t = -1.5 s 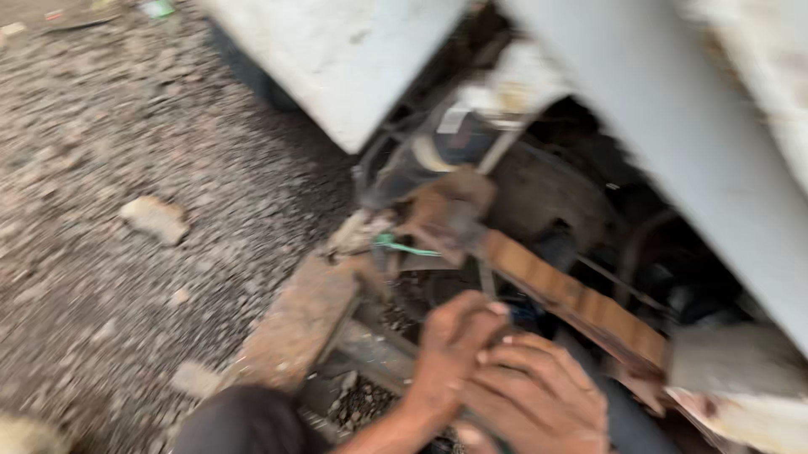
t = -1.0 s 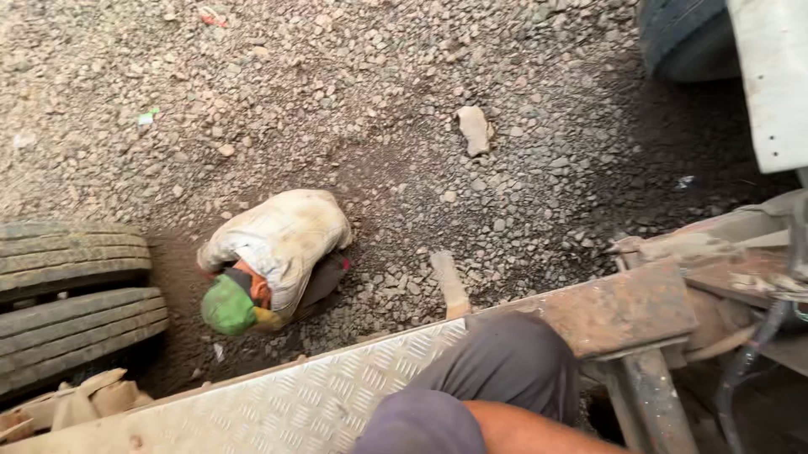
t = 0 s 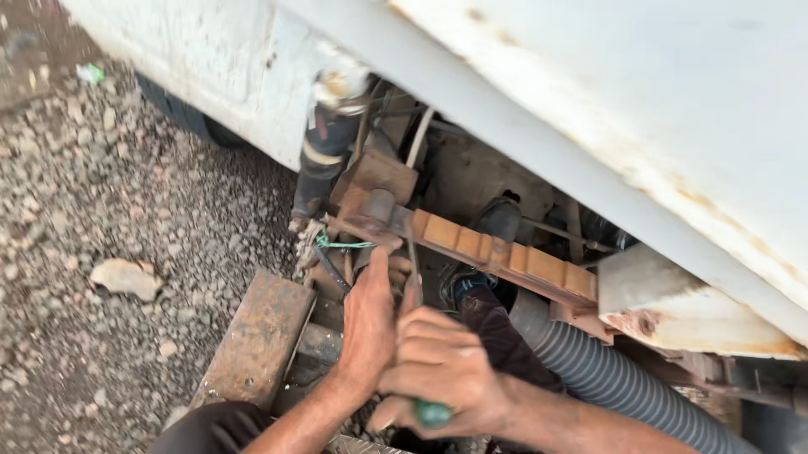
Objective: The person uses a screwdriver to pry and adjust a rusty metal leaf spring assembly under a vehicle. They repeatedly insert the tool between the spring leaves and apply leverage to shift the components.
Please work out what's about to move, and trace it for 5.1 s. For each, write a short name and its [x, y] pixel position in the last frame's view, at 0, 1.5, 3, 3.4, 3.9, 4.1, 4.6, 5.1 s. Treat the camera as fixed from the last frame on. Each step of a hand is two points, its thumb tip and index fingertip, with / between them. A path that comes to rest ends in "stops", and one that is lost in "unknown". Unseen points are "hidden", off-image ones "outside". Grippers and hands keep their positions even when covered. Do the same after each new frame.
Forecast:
green-handled screwdriver: [419, 309] [375, 296] [380, 310] [375, 303] [388, 314] [387, 297] [391, 361] [412, 355]
left hand: [416, 279]/[404, 253] [389, 263]/[387, 253] [392, 270]/[386, 275] [388, 267]/[381, 277] [398, 267]/[391, 278] [396, 265]/[388, 279] [408, 318]/[395, 320] [392, 303]/[398, 280]
right hand: [377, 428]/[394, 391] [318, 411]/[338, 389] [344, 412]/[354, 402] [344, 415]/[359, 407] [359, 400]/[365, 395] [360, 395]/[350, 387] [388, 448]/[405, 383] [411, 383]/[410, 352]

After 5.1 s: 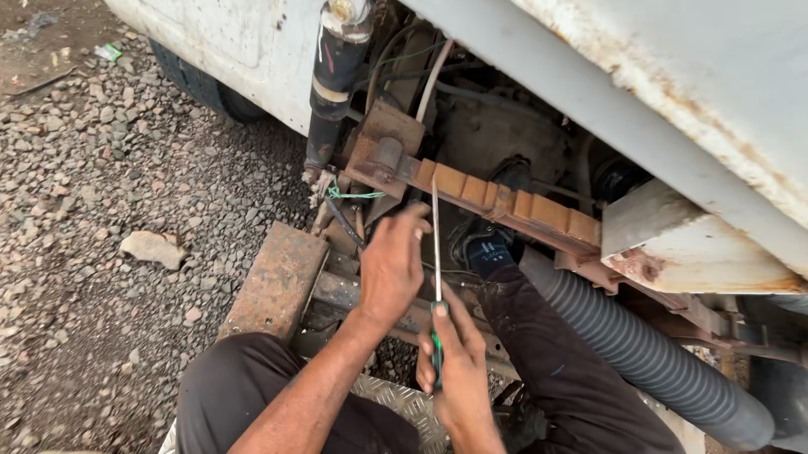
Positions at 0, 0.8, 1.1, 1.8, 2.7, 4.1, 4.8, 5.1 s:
green-handled screwdriver: [438, 288] [445, 290] [434, 274] [420, 300] [421, 281] [425, 274] [421, 280] [419, 278]
left hand: [418, 235]/[424, 212] [431, 226]/[434, 246] [426, 223]/[426, 247] [412, 246]/[422, 267] [416, 233]/[422, 256] [402, 224]/[425, 248] [408, 232]/[412, 253] [413, 235]/[418, 257]
right hand: [438, 311]/[435, 287] [449, 318]/[447, 290] [441, 300]/[438, 271] [426, 331]/[426, 296] [426, 327]/[427, 285] [429, 318]/[435, 276] [425, 324]/[437, 281] [424, 331]/[435, 284]

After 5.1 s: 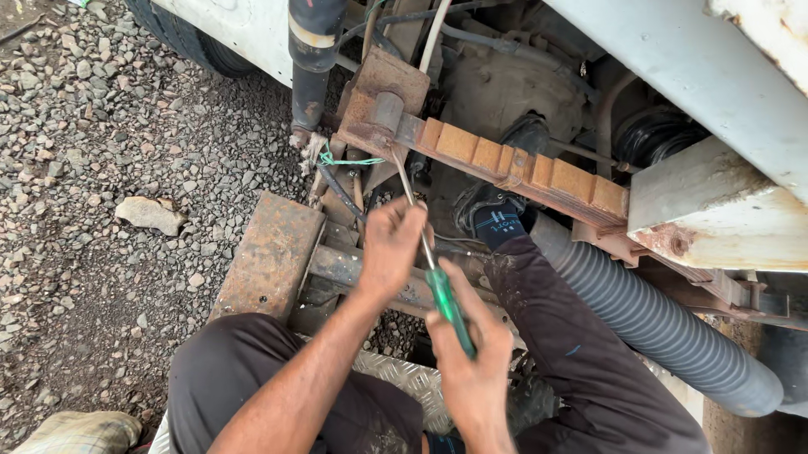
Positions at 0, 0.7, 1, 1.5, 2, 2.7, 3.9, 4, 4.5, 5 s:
green-handled screwdriver: [428, 255] [427, 255] [420, 249] [409, 265] [416, 247] [408, 264] [413, 262] [414, 261] [420, 274] [420, 268]
left hand: [421, 205]/[426, 230] [422, 201]/[424, 233] [416, 200]/[417, 226] [408, 207]/[413, 233] [416, 206]/[421, 226] [411, 211]/[423, 227] [416, 215]/[432, 221] [418, 219]/[433, 225] [420, 219]/[416, 208] [419, 222]/[414, 209]
right hand: [434, 315]/[446, 262] [426, 312]/[439, 263] [419, 310]/[432, 259] [404, 320]/[418, 271] [414, 298]/[429, 252] [408, 313]/[422, 268] [417, 312]/[418, 275] [420, 313]/[420, 277] [429, 318]/[426, 279] [428, 320]/[428, 281]

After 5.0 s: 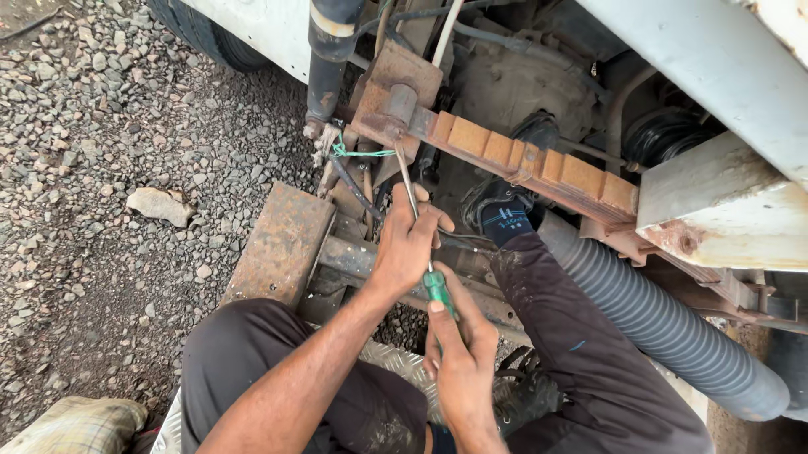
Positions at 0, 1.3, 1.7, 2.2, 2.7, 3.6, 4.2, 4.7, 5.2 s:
green-handled screwdriver: [428, 259] [420, 266] [419, 268] [420, 263] [419, 268] [421, 267] [421, 258] [438, 253] [446, 257]
left hand: [427, 213]/[423, 200] [422, 212]/[421, 203] [424, 219]/[425, 208] [425, 218]/[426, 208] [426, 216]/[426, 209] [426, 216]/[423, 213] [422, 210]/[422, 203] [412, 211]/[419, 191] [466, 241]/[457, 230]
right hand: [435, 309]/[435, 271] [426, 310]/[427, 270] [428, 311]/[414, 287] [428, 311]/[411, 288] [422, 312]/[431, 269] [423, 314]/[427, 273] [422, 307]/[427, 267] [436, 306]/[457, 270] [453, 288]/[461, 278]

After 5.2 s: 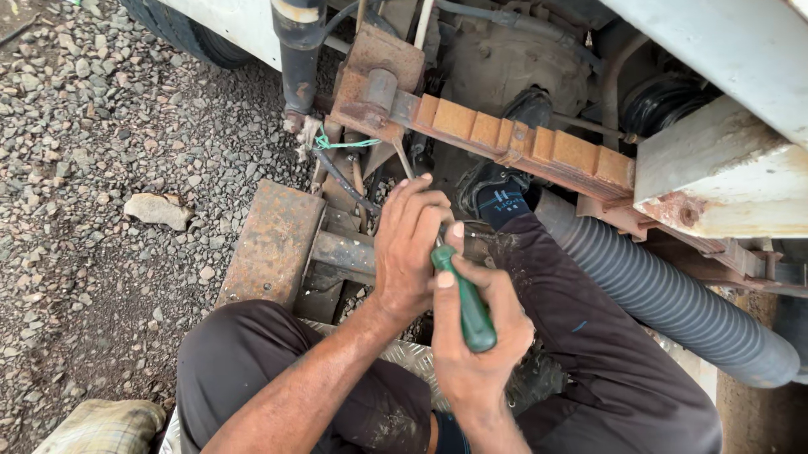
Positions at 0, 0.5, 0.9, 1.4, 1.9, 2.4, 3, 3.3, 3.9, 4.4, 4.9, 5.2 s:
green-handled screwdriver: [438, 243] [428, 248] [425, 241] [428, 236] [431, 240] [429, 245] [432, 232] [423, 244] [417, 246] [414, 229] [416, 235] [419, 245]
left hand: [458, 226]/[448, 215] [457, 238]/[432, 234] [451, 228]/[432, 231] [450, 233]/[433, 231] [451, 233]/[437, 228] [452, 235]/[436, 234] [453, 227]/[438, 221] [445, 229]/[430, 225] [439, 226]/[423, 226] [437, 221]/[421, 222] [440, 216]/[423, 223] [445, 230]/[429, 233]
right hand: [446, 274]/[454, 264] [429, 294]/[442, 269] [420, 289]/[404, 297] [423, 297]/[408, 307] [427, 294]/[414, 308] [426, 298]/[412, 310] [430, 286]/[419, 301] [422, 297]/[410, 314] [406, 299]/[394, 316] [405, 293]/[391, 306] [405, 286]/[393, 296] [402, 301]/[389, 309]

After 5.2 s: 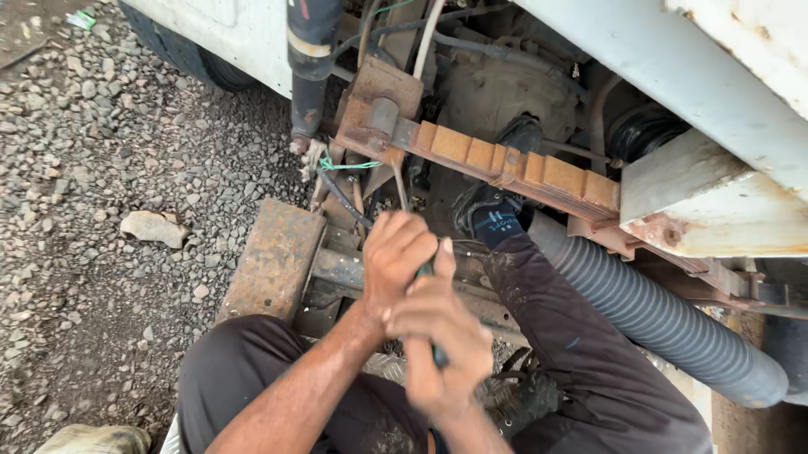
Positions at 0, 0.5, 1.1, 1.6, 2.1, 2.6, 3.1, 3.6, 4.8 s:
green-handled screwdriver: [420, 262] [411, 261] [403, 244] [406, 243] [412, 243] [433, 237] [456, 204] [431, 220] [481, 216]
left hand: [445, 248]/[430, 250] [436, 244]/[420, 249] [431, 221]/[413, 232] [435, 214]/[417, 229] [439, 222]/[419, 232] [459, 229]/[441, 227] [442, 192]/[436, 156] [418, 192]/[412, 139] [398, 183]/[413, 187]
right hand: [405, 316]/[393, 323] [372, 334]/[370, 335] [367, 299]/[356, 298] [374, 293]/[363, 293] [392, 297]/[381, 303] [439, 299]/[413, 291] [474, 251]/[457, 224] [415, 219]/[417, 196] [435, 182]/[433, 200]

